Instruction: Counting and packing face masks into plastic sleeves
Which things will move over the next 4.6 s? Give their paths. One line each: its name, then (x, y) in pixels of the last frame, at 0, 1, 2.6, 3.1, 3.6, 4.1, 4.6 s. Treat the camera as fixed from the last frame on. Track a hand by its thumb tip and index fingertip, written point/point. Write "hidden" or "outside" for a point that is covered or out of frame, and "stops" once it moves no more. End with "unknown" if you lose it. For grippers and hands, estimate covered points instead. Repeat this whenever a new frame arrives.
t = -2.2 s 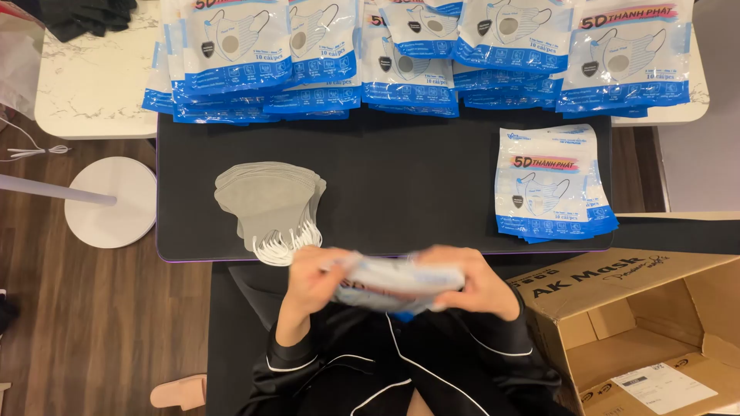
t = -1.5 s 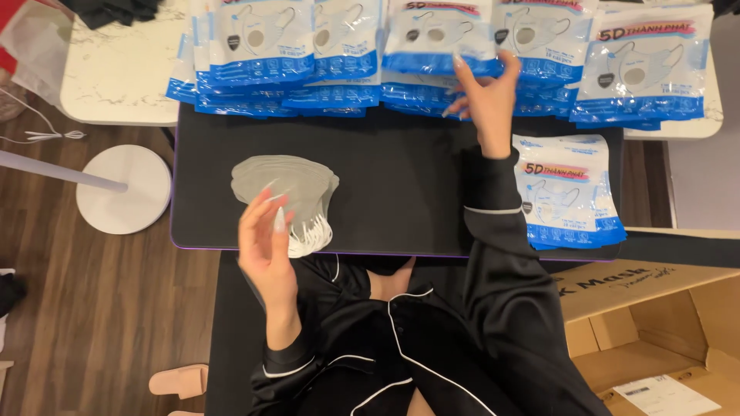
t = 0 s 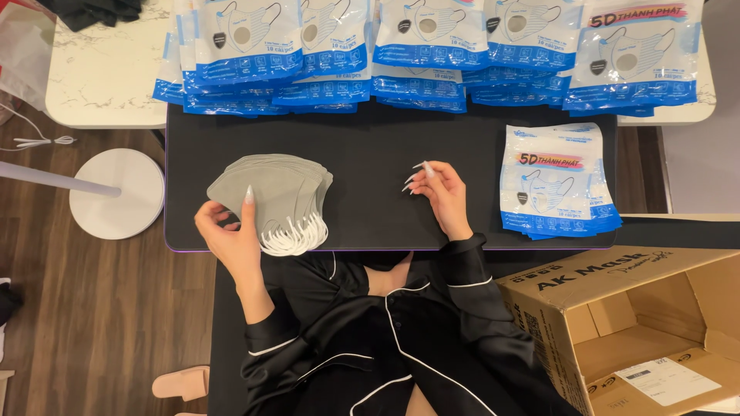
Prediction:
small bunch of grey masks: hidden hidden hidden hidden hidden (271, 191) (222, 212)
left hand: (250, 197)/(221, 203) (233, 195)/(189, 196) (358, 208)/(334, 196) (347, 208)/(324, 197) (264, 220)/(232, 220) (249, 193)/(234, 206) (214, 223)/(224, 230)
right hand: (429, 171)/(423, 164) (646, 53)/(704, 55) unknown

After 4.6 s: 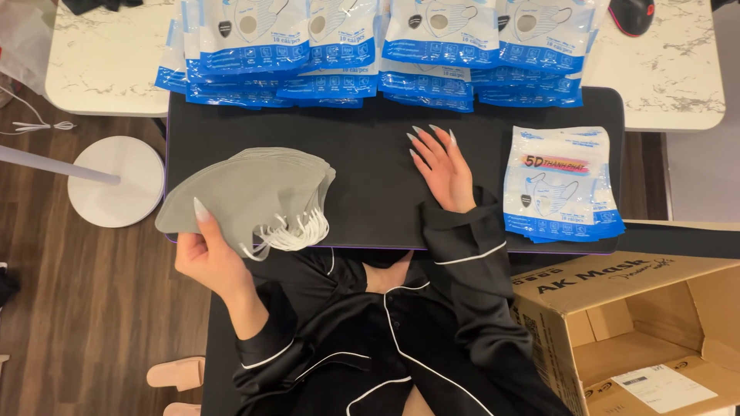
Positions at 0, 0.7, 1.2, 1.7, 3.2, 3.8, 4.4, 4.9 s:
small bunch of grey masks: (220, 202) (415, 156) (432, 144) (425, 150) (430, 147) (421, 151) (422, 150) (431, 152)
grey face mask: hidden hidden hidden hidden (280, 185) (277, 188) (271, 195) (413, 162)
left hand: (211, 214)/(221, 221) (402, 160)/(395, 169) (410, 169)/(405, 166) (410, 173)/(402, 167) (409, 174)/(402, 164) (244, 185)/(228, 203) (221, 201)/(229, 207) (376, 152)/(376, 144)
right hand: (453, 142)/(434, 130) (456, 147)/(427, 138) (443, 142)/(438, 134) (432, 147)/(428, 148) (427, 141)/(431, 136) (424, 145)/(424, 141) stops

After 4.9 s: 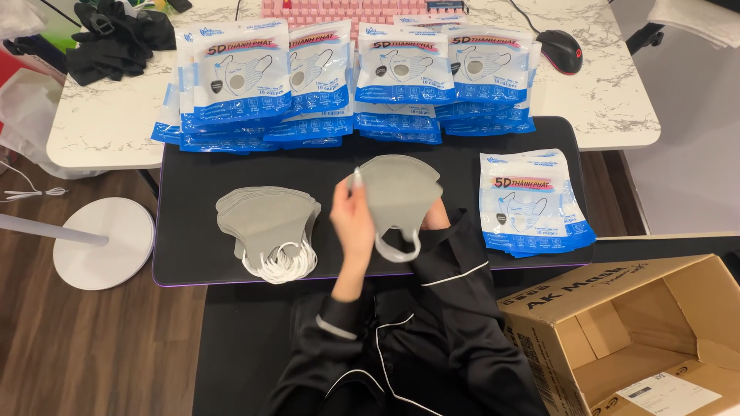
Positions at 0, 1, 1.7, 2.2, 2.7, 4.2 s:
grey face mask: (391, 194) (393, 188) (400, 188) (403, 186) (403, 187) hidden
grey face mask: (267, 220) (267, 220) (267, 220) (267, 220) (253, 225) (393, 186)
left hand: (355, 186)/(355, 179) (376, 181)/(351, 165) (394, 197)/(355, 170) (254, 228)/(207, 240) (224, 235)/(225, 256) (388, 189)/(372, 189)
right hand: (400, 182)/(399, 176) (428, 174)/(405, 171) (406, 178)/(414, 174) (414, 177)/(421, 171) (413, 178)/(418, 174) (412, 185)/(412, 181)

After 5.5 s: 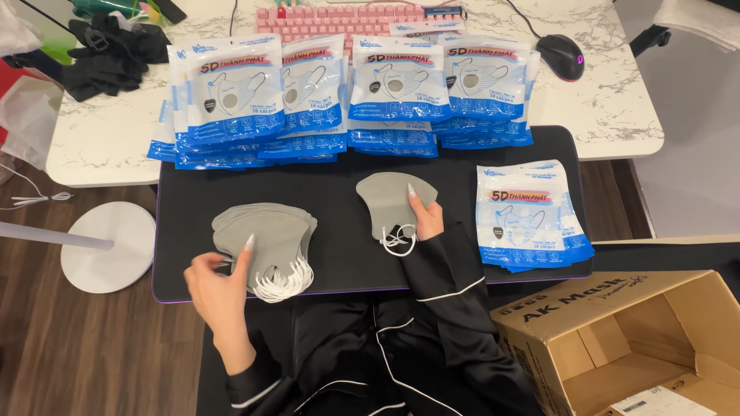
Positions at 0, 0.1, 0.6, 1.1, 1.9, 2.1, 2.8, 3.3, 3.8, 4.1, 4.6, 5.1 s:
grey face mask: (265, 235) (266, 237) (252, 239) (216, 240) (391, 201) (392, 204) (396, 202) (394, 203) (394, 205) (393, 205) (393, 204) hidden
grey face mask: hidden hidden hidden hidden (266, 234) (266, 234) (266, 234) (266, 234) (261, 236) (246, 237) (236, 234) (380, 203)
left hand: (252, 247)/(220, 262) (255, 245)/(231, 260) (233, 252)/(228, 265) (195, 253)/(200, 271) (379, 213)/(349, 183) (379, 214)/(367, 191) (374, 231)/(355, 204) (259, 244)/(218, 257) (247, 244)/(232, 262) (224, 245)/(214, 251) (224, 244)/(206, 226) (385, 222)/(356, 187)

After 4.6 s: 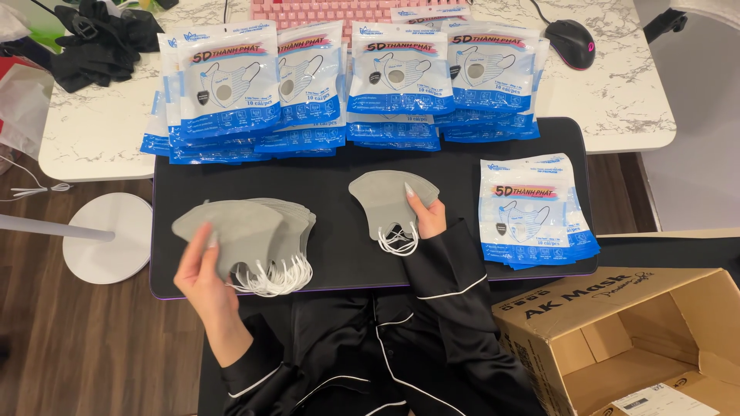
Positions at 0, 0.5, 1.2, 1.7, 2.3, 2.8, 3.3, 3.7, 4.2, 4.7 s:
small bunch of grey masks: (392, 199) (398, 199) (393, 196) (404, 189) (398, 192) (398, 192) (398, 192) stops
grey face mask: (229, 231) (378, 199) (393, 196) (404, 189) (398, 192) (398, 192) (398, 192) hidden hidden hidden
grey face mask: hidden (262, 227) (262, 227) (262, 227) (254, 232) (240, 235) (316, 210) (389, 192) stops
left hand: (217, 241)/(198, 223) (383, 219)/(353, 181) (393, 209)/(372, 180) (283, 222)/(254, 220) (234, 242)/(224, 254) (218, 245)/(213, 249) (292, 224)/(277, 222) (364, 197)/(360, 190) (369, 202)/(362, 194) (248, 231)/(215, 233)
right hand: (405, 190)/(406, 184) (412, 187)/(409, 182) (407, 190)/(405, 182) (422, 182)/(419, 179) (417, 185)/(414, 181) (415, 185)/(413, 181) (415, 185)/(412, 182) (416, 188)/(414, 184) (410, 194)/(413, 185) (409, 189)/(408, 184)

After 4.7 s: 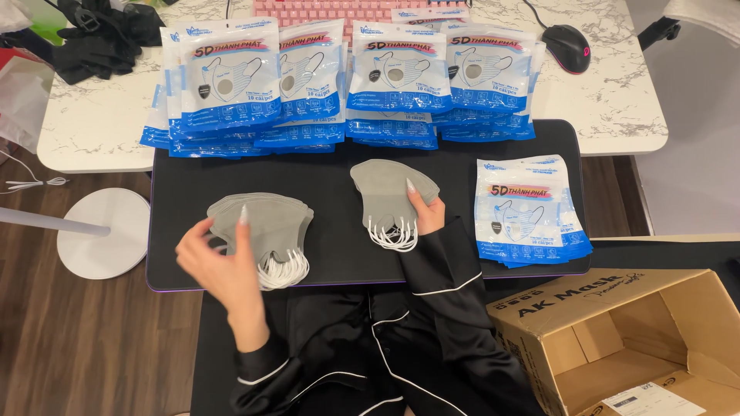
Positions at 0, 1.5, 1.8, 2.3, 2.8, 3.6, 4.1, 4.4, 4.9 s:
grey face mask: (261, 224) (344, 200) (383, 190) (388, 192) (402, 185) (397, 188) stops
grey face mask: hidden (258, 224) (258, 224) (258, 224) (258, 224) (261, 225) (247, 231) (230, 233) (352, 218)
left hand: (249, 223)/(216, 225) (329, 220)/(310, 206) (374, 199)/(358, 180) (373, 203)/(352, 182) (366, 235)/(345, 204) (231, 230)/(228, 246) (218, 235)/(217, 252) (203, 235)/(201, 242) (341, 223)/(303, 191)

